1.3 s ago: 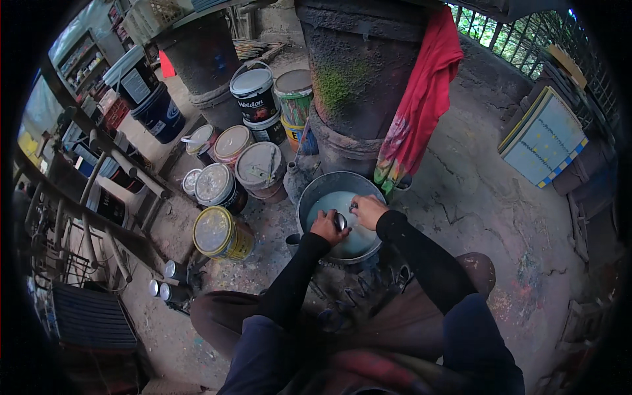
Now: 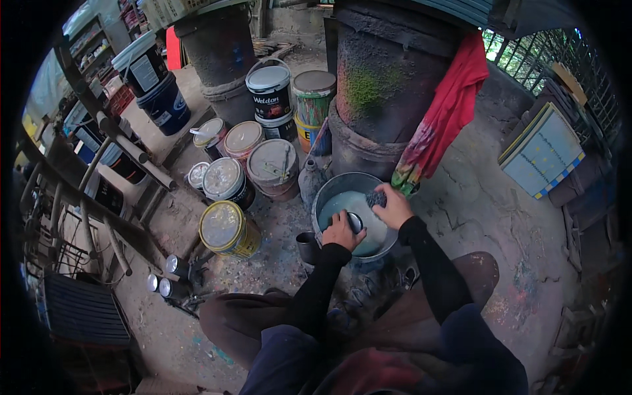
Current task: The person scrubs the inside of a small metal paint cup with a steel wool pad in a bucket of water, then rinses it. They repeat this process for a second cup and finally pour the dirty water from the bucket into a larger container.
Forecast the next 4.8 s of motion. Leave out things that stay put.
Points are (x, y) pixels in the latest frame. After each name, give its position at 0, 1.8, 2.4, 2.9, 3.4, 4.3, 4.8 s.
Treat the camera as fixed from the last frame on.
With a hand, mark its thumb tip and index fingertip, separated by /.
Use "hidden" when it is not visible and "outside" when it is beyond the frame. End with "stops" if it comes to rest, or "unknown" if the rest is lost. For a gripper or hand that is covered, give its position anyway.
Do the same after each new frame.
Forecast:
round metal cup lid: (354, 223) (345, 222) (353, 227) (362, 224) (366, 227) (363, 220) (382, 215)
steel wool pad: (375, 199) (374, 215) (375, 209) (378, 200) (376, 183) (270, 158) (270, 158)
left hand: (362, 234)/(343, 215) (355, 226)/(341, 208) (367, 231)/(347, 206) (371, 233)/(351, 209) (373, 238)/(355, 215) (370, 234)/(354, 209) (377, 234)/(360, 201)
right hand: (375, 207)/(378, 189) (374, 215)/(374, 202) (379, 207)/(376, 193) (386, 197)/(380, 184) (391, 171)/(385, 158) (285, 163)/(290, 162) (387, 215)/(387, 210)

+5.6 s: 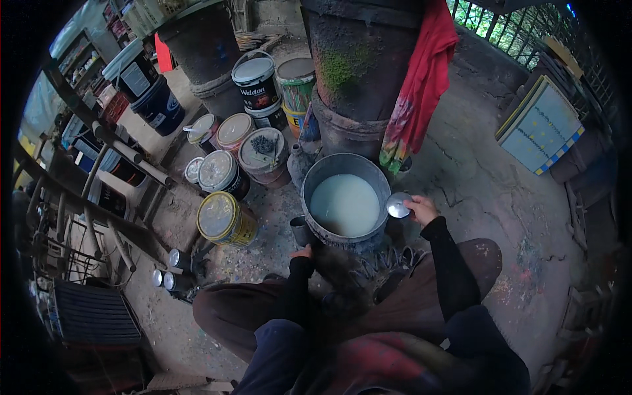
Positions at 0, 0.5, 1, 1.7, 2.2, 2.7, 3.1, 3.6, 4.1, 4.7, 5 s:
round metal cup lid: (398, 205) (400, 193) (385, 186) (385, 230) (467, 214) (501, 226) (500, 225) (498, 224) (494, 222) (489, 219) (484, 215)
spray gun with metal cup and hose: (303, 235) (272, 238) (298, 242) (340, 212) (428, 194) (441, 188) (434, 189) (464, 215) (479, 226) (455, 180) (447, 185)
left hand: (306, 246)/(300, 256) (281, 253)/(273, 258) (305, 261)/(284, 251) (328, 241)/(347, 233) (421, 221)/(431, 218) (440, 210)/(444, 210) (434, 208)/(442, 212) (453, 230)/(444, 212) (460, 231)/(455, 213) (447, 211)/(443, 207) (439, 217)/(423, 196)
right hand: (402, 201)/(400, 201) (394, 185)/(403, 180) (388, 174)/(378, 168) (388, 218)/(377, 218) (476, 206)/(466, 200) (516, 219)/(507, 207) (515, 219)/(506, 206) (513, 217)/(505, 205) (504, 214)/(499, 205) (497, 211)/(496, 203) (494, 201)/(498, 195)

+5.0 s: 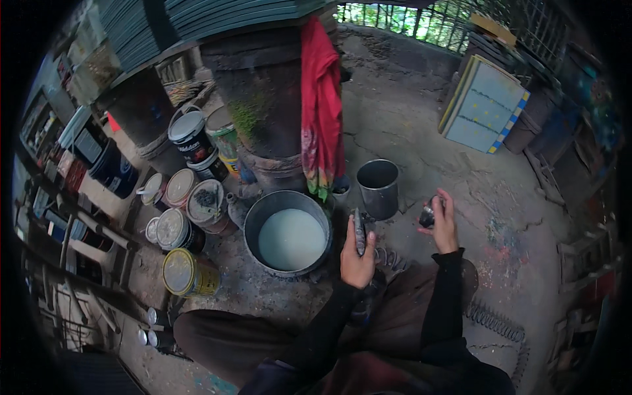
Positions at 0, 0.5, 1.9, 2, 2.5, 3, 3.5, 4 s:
round metal cup lid: (428, 216) (409, 201) (230, 244) (219, 244) (204, 218) stops
spray gun with metal cup and hose: (374, 200) (216, 248) (207, 307) (219, 304) (226, 305) (219, 310) (212, 310) (220, 305)
left hand: (373, 234)/(354, 216) (238, 283)/(229, 273) (221, 326)/(215, 315) (232, 326)/(221, 314) (236, 325)/(223, 315) (227, 329)/(218, 319) (227, 327)/(216, 316) (236, 323)/(222, 314)
right hand: (434, 201)/(439, 192) (402, 215)/(402, 189) (232, 259)/(226, 233) (223, 258)/(214, 233) (212, 226)/(200, 210) (206, 255)/(203, 249) (308, 240)/(309, 230) (319, 251)/(323, 248)

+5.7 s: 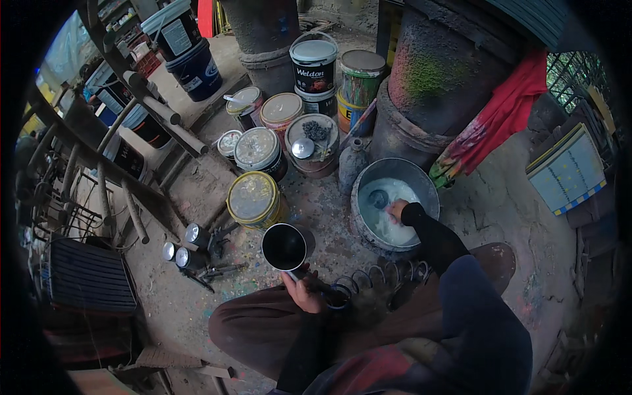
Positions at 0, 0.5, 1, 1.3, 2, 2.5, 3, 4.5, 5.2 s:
spray gun with metal cup and hose: (288, 253) (288, 253) (291, 252) (294, 253) (293, 249) (292, 248) (299, 250) (308, 248) (309, 250)
blue plastic strainer: (380, 200) (386, 206) (384, 199) (375, 212) (381, 208) (380, 207) (397, 182) (414, 189) (397, 185)
left hand: (300, 279)/(289, 261) (301, 276)/(290, 261) (303, 279)/(292, 260) (303, 277)/(293, 260) (305, 276)/(292, 259) (304, 276)/(291, 258) (309, 277)/(299, 259) (316, 279)/(299, 258) (317, 280)/(299, 258)
right hand: (387, 213)/(390, 218) (390, 209)/(393, 207) (388, 212)/(392, 206) (387, 219)/(390, 212) (391, 217)/(390, 213) (390, 221)/(389, 217) (416, 197)/(419, 188) (438, 207)/(433, 204) (411, 201)/(410, 201)

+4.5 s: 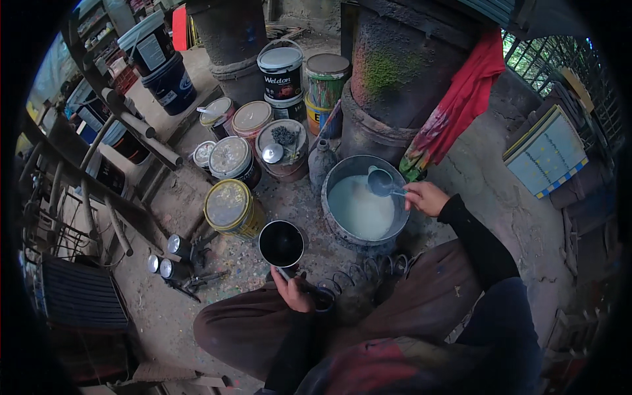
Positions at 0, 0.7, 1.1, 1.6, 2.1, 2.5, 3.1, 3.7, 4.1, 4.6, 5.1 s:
spray gun with metal cup and hose: (282, 250) (283, 252) (283, 251) (284, 250) (284, 251) (294, 242) (294, 264) (337, 292) (337, 238) (296, 231) (266, 247)
blue plastic strainer: (382, 184) (365, 181) (369, 185) (368, 192) (364, 189) (402, 213) (399, 214) (392, 218) (400, 224) (395, 180) (291, 191)
left hand: (292, 278)/(275, 260) (294, 280)/(275, 260) (294, 279)/(275, 260) (293, 277)/(280, 260) (296, 279)/(276, 259) (305, 273)/(280, 256) (303, 287)/(311, 258) (332, 305)/(343, 272) (332, 274)/(306, 242) (314, 272)/(279, 250) (293, 277)/(260, 267)
right hand: (408, 199)/(404, 197) (380, 196)/(379, 196) (371, 195)/(371, 193) (373, 188)/(371, 197) (375, 199)/(371, 195) (420, 206)/(419, 202) (417, 223)/(417, 217) (411, 222)/(411, 216) (420, 221)/(418, 217) (421, 184)/(418, 184) (320, 210)/(317, 212)

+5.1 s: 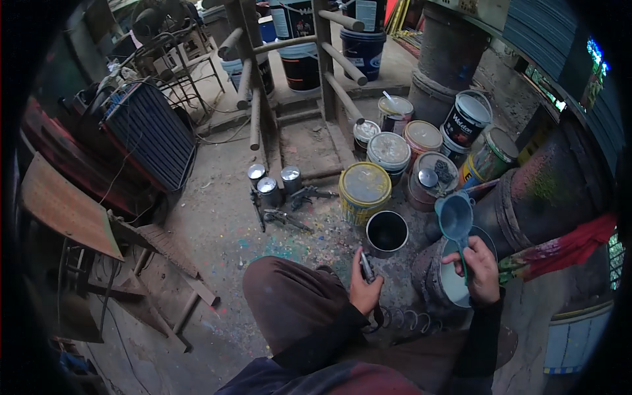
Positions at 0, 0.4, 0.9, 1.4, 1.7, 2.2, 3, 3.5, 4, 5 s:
spray gun with metal cup and hose: (382, 241) (346, 259) (323, 259) (324, 264) (326, 260) (319, 251) (330, 242) (328, 232) (324, 228) (323, 248)
blue plastic strainer: (456, 220) (356, 237) (324, 241) (327, 245) (328, 241) (312, 236) (323, 225) (318, 215) (314, 213) (317, 227)
yellow-rimmed bucket lid: (365, 184) (365, 184) (365, 184) (381, 151) (389, 147) stops
yellow paint bucket: (365, 198) (365, 198) (365, 198) (365, 198) (365, 198) (368, 196) (387, 242) stops
left hand: (381, 279)/(362, 251) (357, 276)/(332, 254) (341, 275)/(315, 258) (342, 276)/(316, 262) (345, 272)/(318, 258) (339, 271)/(315, 255) (345, 268)/(324, 249) (342, 258)/(320, 240) (339, 254)/(314, 239) (343, 267)/(313, 249)
right hand: (465, 249)/(459, 248) (390, 237)/(385, 245) (367, 208)/(367, 204) (386, 169)/(383, 163) (390, 167)/(394, 157) (383, 212)/(393, 213) (388, 267)/(392, 268) (488, 283)/(488, 282) (476, 286)/(477, 282) (404, 236)/(402, 236)

